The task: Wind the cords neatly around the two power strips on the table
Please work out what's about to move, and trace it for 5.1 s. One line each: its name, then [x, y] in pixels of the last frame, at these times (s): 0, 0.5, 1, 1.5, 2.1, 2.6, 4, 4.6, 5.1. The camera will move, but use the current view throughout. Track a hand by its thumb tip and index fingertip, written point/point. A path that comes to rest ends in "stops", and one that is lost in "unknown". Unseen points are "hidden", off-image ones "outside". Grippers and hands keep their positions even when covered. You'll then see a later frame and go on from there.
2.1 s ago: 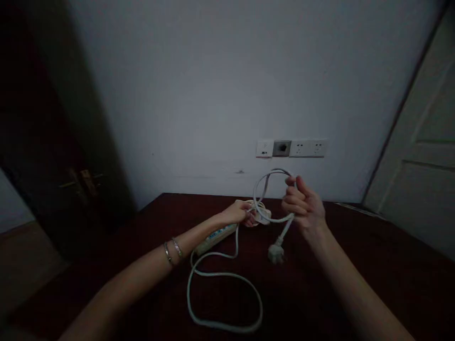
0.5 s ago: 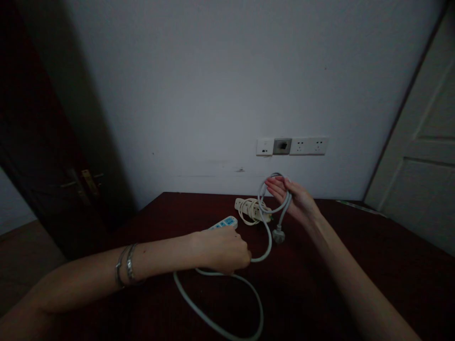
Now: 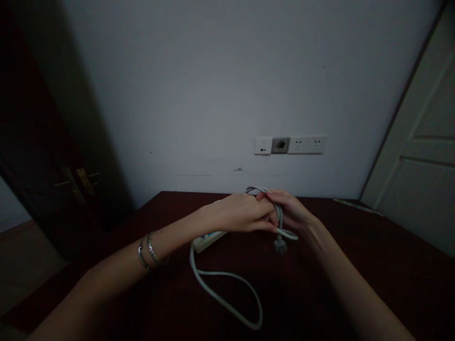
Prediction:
white power strip with blue sockets and grey cord: [211, 239] [214, 232] [216, 231] [222, 233] [220, 232] [203, 235] [208, 229] [222, 227] [222, 227]
left hand: [274, 228]/[270, 222] [258, 198]/[254, 199] [253, 186]/[256, 191] [247, 181]/[248, 198] [234, 175]/[237, 192] [250, 190]/[253, 193] [236, 181]/[242, 196] [238, 183]/[245, 188] [239, 181]/[243, 195]
right hand: [265, 195]/[259, 200] [267, 197]/[263, 203] [263, 186]/[261, 194] [272, 180]/[277, 194] [263, 183]/[272, 200] [282, 178]/[286, 194] [268, 183]/[267, 198] [276, 180]/[278, 196] [270, 182]/[263, 192]

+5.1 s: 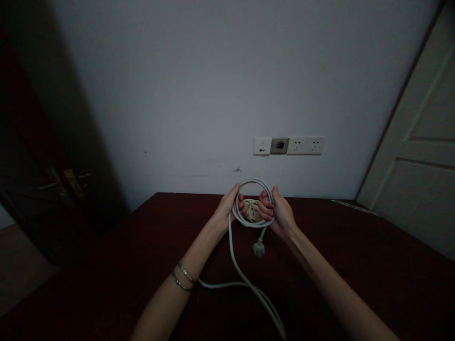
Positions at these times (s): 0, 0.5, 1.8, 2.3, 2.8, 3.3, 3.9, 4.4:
white power strip with blue sockets and grey cord: [222, 233] [219, 239] [212, 239] [212, 238] [226, 234] [209, 237] stops
left hand: [240, 183]/[244, 198] [228, 178]/[233, 194] [234, 183]/[237, 191] [225, 177]/[226, 185] [245, 190]/[250, 193] [233, 184]/[241, 193] [237, 190]/[243, 201] [241, 186]/[247, 196]
right hand: [272, 185]/[265, 196] [271, 188]/[261, 199] [270, 185]/[271, 201] [262, 193]/[266, 208] [282, 180]/[284, 195] [270, 190]/[271, 208] [268, 188]/[264, 209] [273, 184]/[274, 203]

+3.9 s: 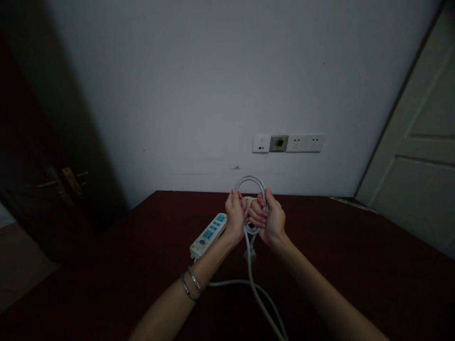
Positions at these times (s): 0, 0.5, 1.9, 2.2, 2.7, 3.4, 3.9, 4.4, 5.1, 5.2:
white power strip with blue sockets and grey cord: [209, 236] [208, 235] [207, 241] [207, 239] [210, 247] [212, 244] [217, 241] stops
left hand: [235, 188]/[242, 199] [239, 184]/[245, 194] [253, 326]/[259, 280] [235, 264]/[239, 263] [248, 217]/[264, 195] [242, 216]/[245, 218] [248, 198]/[251, 189] [236, 217]/[252, 206] [233, 179]/[235, 182] [233, 181]/[233, 183]
right hand: [266, 186]/[262, 206] [271, 182]/[271, 201] [309, 167]/[308, 179] [278, 172]/[280, 185] [249, 204]/[253, 227] [263, 197]/[268, 211] [253, 202]/[257, 206] [257, 198]/[263, 209] [258, 197]/[249, 212] [262, 195]/[255, 210]

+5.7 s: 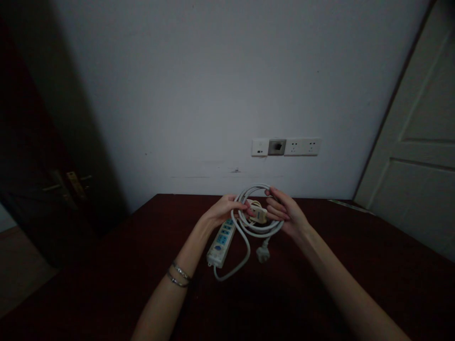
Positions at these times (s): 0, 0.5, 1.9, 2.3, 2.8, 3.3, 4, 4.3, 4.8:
white power strip with blue sockets and grey cord: [222, 242] [225, 251] [224, 250] [225, 251] [226, 250] [225, 250] [230, 239] [222, 230] [217, 240]
left hand: [249, 211]/[251, 208] [248, 192]/[253, 197] [247, 187]/[245, 208] [246, 189]/[249, 208] [252, 195]/[251, 203] [253, 199]/[252, 200] [248, 279]/[254, 269] [237, 251]/[252, 240] [256, 206]/[261, 199]
right hand: [270, 188]/[268, 196] [270, 187]/[271, 198] [264, 191]/[263, 211] [275, 186]/[273, 205] [274, 187]/[274, 197] [280, 184]/[279, 193] [312, 177]/[306, 184] [303, 178]/[294, 185] [264, 192]/[262, 205]

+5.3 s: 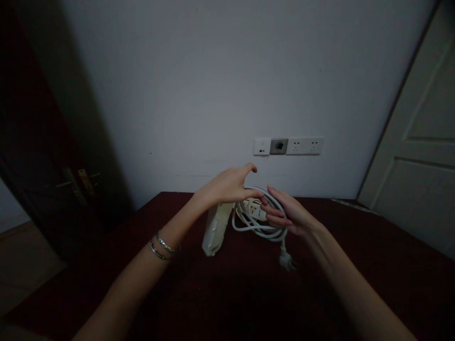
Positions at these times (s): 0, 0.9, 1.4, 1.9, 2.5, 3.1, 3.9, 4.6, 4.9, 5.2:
white power strip with blue sockets and grey cord: [217, 228] [231, 236] [235, 227] [227, 236] [235, 236] [235, 261] [240, 251] [236, 282] [227, 278] [225, 275]
left hand: [262, 195]/[257, 173] [254, 194]/[249, 196] [238, 180]/[231, 187] [241, 187]/[239, 186] [250, 182]/[239, 190] [248, 182]/[240, 201] [261, 190]/[260, 181] [252, 180]/[245, 204] [240, 172]/[235, 197] [237, 171]/[242, 194]
right hand: [266, 186]/[265, 204] [260, 202]/[259, 198] [247, 209]/[254, 200] [257, 201]/[258, 195] [267, 182]/[267, 184] [265, 192]/[268, 201] [264, 189]/[264, 201] [265, 191]/[271, 206] [267, 217]/[264, 210] [260, 201]/[257, 204]

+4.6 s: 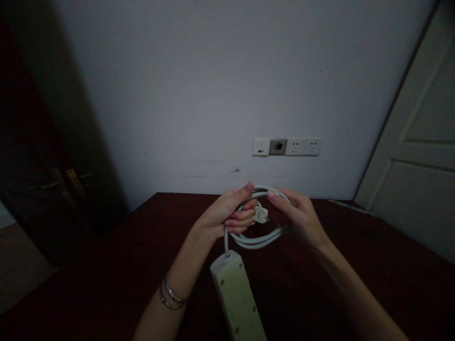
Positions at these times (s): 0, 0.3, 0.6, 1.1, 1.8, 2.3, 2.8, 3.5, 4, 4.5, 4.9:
white power strip with blue sockets and grey cord: [238, 299] [228, 296] [226, 291] [223, 288] [219, 280] [219, 279] [232, 285] [226, 264] [222, 228] [217, 236] [232, 238]
left hand: [254, 184]/[246, 210] [242, 175]/[236, 202] [238, 174]/[244, 198] [232, 171]/[235, 198] [229, 164]/[238, 175] [233, 167]/[242, 175] [233, 169]/[248, 171] [237, 153]/[241, 168] [242, 113]/[254, 134] [253, 146]/[250, 149] [234, 134]/[231, 153]
right hand: [268, 196]/[274, 211] [271, 225]/[267, 216] [263, 206]/[259, 209] [262, 207]/[260, 214] [256, 212]/[261, 217] [274, 184]/[281, 196] [281, 161]/[276, 180] [253, 161]/[254, 159] [261, 122]/[267, 140] [263, 117]/[272, 144] [261, 129]/[265, 154]

